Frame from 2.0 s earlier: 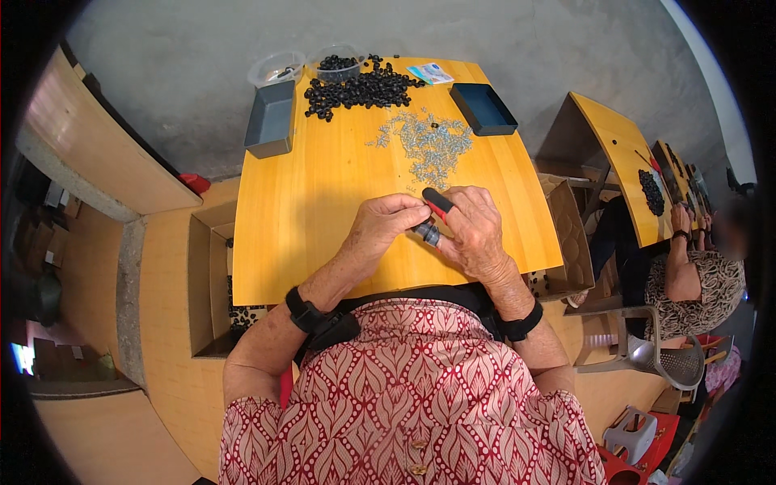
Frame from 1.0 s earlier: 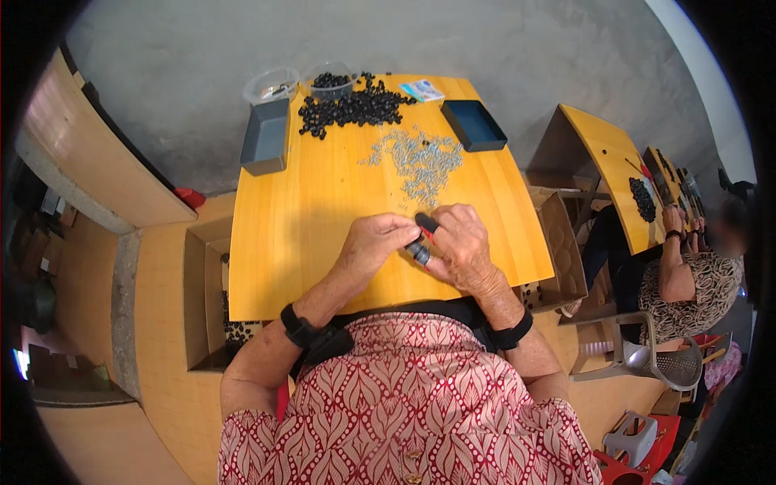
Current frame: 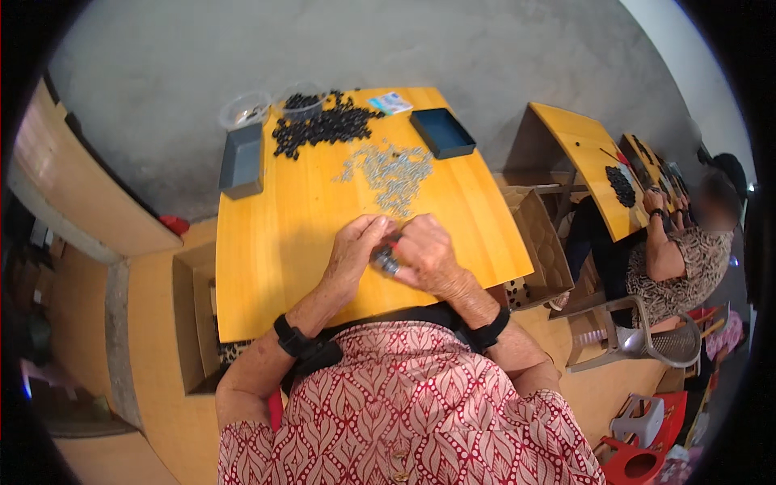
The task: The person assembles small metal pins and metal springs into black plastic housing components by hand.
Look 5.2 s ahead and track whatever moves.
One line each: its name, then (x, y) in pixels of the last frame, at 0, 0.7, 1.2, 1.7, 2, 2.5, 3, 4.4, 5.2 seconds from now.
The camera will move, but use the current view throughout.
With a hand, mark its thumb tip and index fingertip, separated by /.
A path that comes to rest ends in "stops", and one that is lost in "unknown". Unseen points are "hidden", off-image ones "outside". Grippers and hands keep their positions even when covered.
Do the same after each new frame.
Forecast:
black plastic housing: (386, 250) (395, 234) (403, 221) (386, 243) (397, 230) (406, 227) (404, 231) (410, 221) (400, 230)
red and black finger sleeve: (392, 239) (405, 223) (416, 211) (394, 236) (410, 219) (413, 209) (404, 210) (421, 212) (409, 221)
left hand: (383, 219)/(394, 225) (378, 196)/(404, 203) (387, 198)/(397, 200) (390, 183)/(425, 199) (383, 191)/(406, 195) (399, 215)/(404, 212) (397, 220)/(403, 220) (389, 192)/(402, 197) (381, 217)/(401, 231)
right hand: (391, 256)/(402, 246) (377, 257)/(388, 245) (404, 228)/(421, 220) (387, 250)/(399, 241) (398, 239)/(415, 229) (403, 232)/(418, 218) (406, 236)/(416, 219) (410, 233)/(424, 217) (374, 273)/(369, 251)

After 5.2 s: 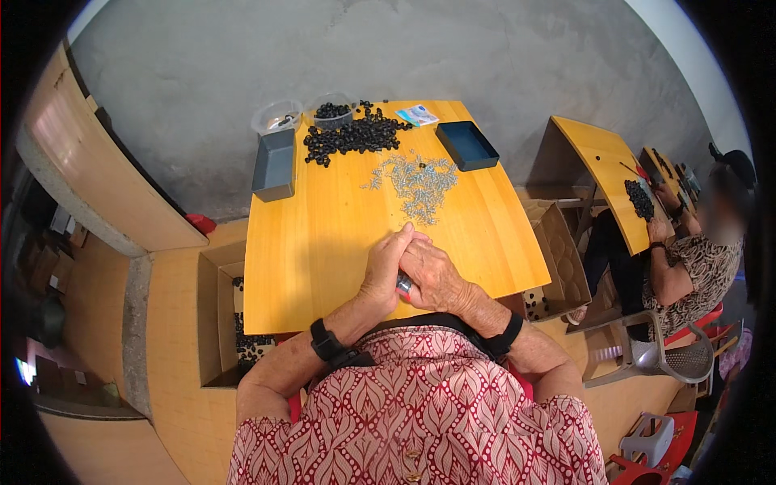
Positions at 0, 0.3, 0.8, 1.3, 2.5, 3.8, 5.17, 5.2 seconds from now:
left hand: (408, 227)/(426, 240) (405, 220)/(422, 231) (420, 239)/(426, 237) (426, 238)/(430, 237) (418, 250)/(423, 250) stops
right hand: (399, 280)/(395, 259) (426, 259)/(432, 244) (425, 252)/(438, 243) (430, 250)/(435, 225) (423, 262)/(420, 229) (425, 262)/(427, 240) (425, 257)/(430, 231) (425, 258)/(429, 233)

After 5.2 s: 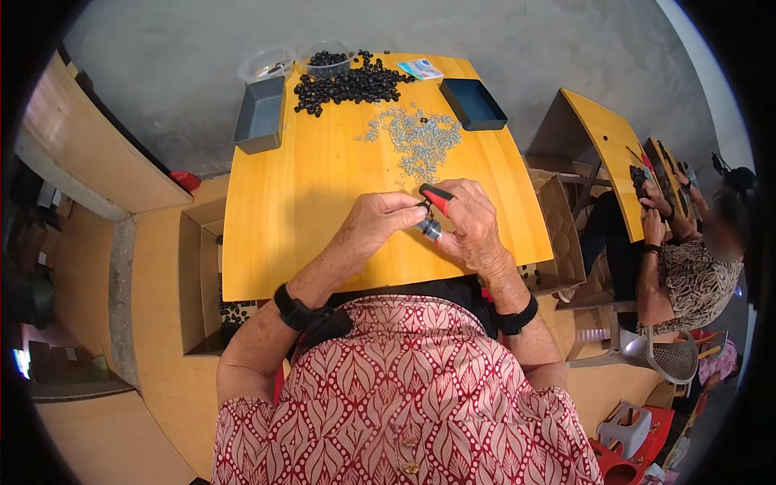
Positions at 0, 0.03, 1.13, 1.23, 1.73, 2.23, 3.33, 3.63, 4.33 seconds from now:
black plastic housing: (426, 207) (426, 208) (428, 213) (428, 211) (423, 214) (419, 217) (425, 191) (422, 186) hidden
red and black finger sleeve: (436, 196) (437, 197) (433, 199) (435, 193) (433, 205) (428, 206) (433, 182) (431, 177) (542, 445)
left hand: (421, 211)/(426, 215) (421, 212)/(426, 215) (421, 209)/(427, 213) (421, 208)/(427, 213) (425, 214)/(430, 220) (409, 185)/(419, 192) (404, 177)/(411, 176) (410, 181)/(411, 169) (199, 167)/(195, 157)
right hand: (424, 219)/(432, 192) (423, 220)/(431, 193) (423, 222)/(431, 195) (425, 219)/(435, 192) (423, 230)/(437, 212) (420, 228)/(430, 211) (423, 199)/(435, 185) (423, 198)/(437, 184) (563, 460)/(510, 453)

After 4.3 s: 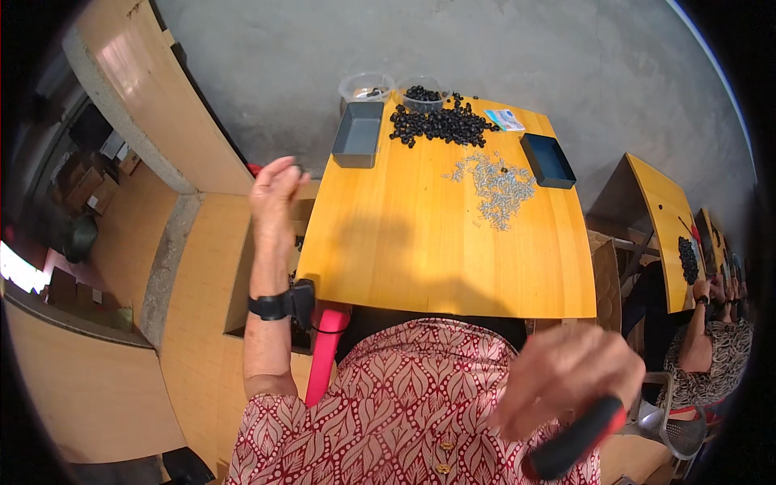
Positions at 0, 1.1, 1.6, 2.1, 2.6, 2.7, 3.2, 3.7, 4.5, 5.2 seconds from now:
red and black finger sleeve: (576, 439) (491, 239) (439, 220) (501, 196) (471, 209) (475, 198) (496, 210) (561, 262) hidden hidden
left hand: (295, 168)/(291, 158) (288, 173)/(294, 161) (479, 184)/(498, 174) (493, 188)/(486, 160) (481, 203)/(488, 197) (483, 202)/(488, 196) (478, 190)/(482, 191) (396, 193)/(400, 195) (417, 221)/(422, 218) (421, 199)/(418, 196)
right hand: (591, 452)/(550, 446) (484, 262)/(489, 244) (438, 249)/(440, 222) (488, 219)/(498, 187) (465, 235)/(474, 203) (465, 231)/(475, 196) (491, 241)/(499, 209) (558, 292)/(567, 269) (558, 307)/(565, 285) (569, 359)/(571, 348)

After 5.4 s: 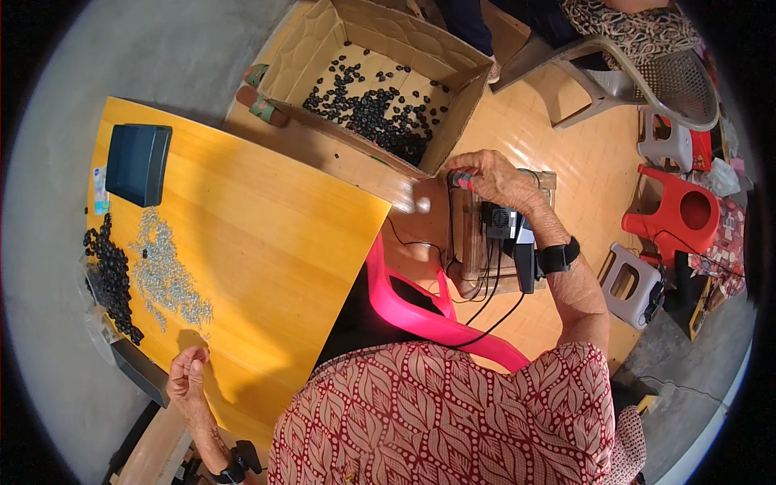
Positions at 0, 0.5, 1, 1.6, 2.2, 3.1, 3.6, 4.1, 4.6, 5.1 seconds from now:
left hand: (195, 359)/(195, 349) (195, 360)/(194, 350) (223, 355)/(218, 340) (327, 246)/(348, 231) (253, 277)/(252, 247) (290, 333)/(265, 298) (295, 341)/(270, 304) (300, 352)/(272, 314) (304, 346)/(278, 310) (294, 340)/(264, 304)
right hand: (465, 182)/(452, 166) (333, 70)/(310, 52) (364, 60)/(346, 50) (101, 332)/(91, 296) (425, 207)/(415, 199) (366, 212)/(362, 201) (363, 207)/(358, 198) (350, 171)/(335, 157) (357, 181)/(348, 175) (362, 175)/(358, 169)

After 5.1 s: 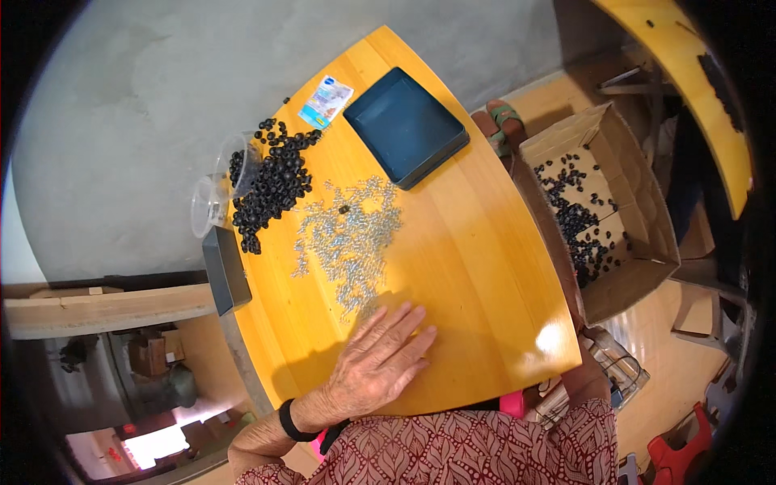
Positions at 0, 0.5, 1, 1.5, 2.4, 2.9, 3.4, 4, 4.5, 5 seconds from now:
red and black finger sleeve: hidden (607, 289) (423, 276) (380, 323) (340, 368) (336, 376) (344, 363) (321, 353) (343, 367) (339, 374)
left hand: (421, 368)/(430, 331) (331, 388)/(327, 368) (314, 399)/(322, 384) (329, 380)/(342, 362) (319, 372)/(334, 360) (324, 371)/(333, 358) (328, 361)/(334, 348) (295, 343)/(307, 315) (300, 362)/(314, 322) (290, 357)/(317, 334)
right hand: (525, 261)/(524, 253) (609, 284)/(610, 278) (419, 284)/(408, 277) (378, 330)/(360, 310) (360, 397)/(343, 389) (366, 400)/(353, 397) (365, 381)/(339, 370) (348, 374)/(324, 368) (373, 381)/(354, 376) (364, 379)/(341, 371)

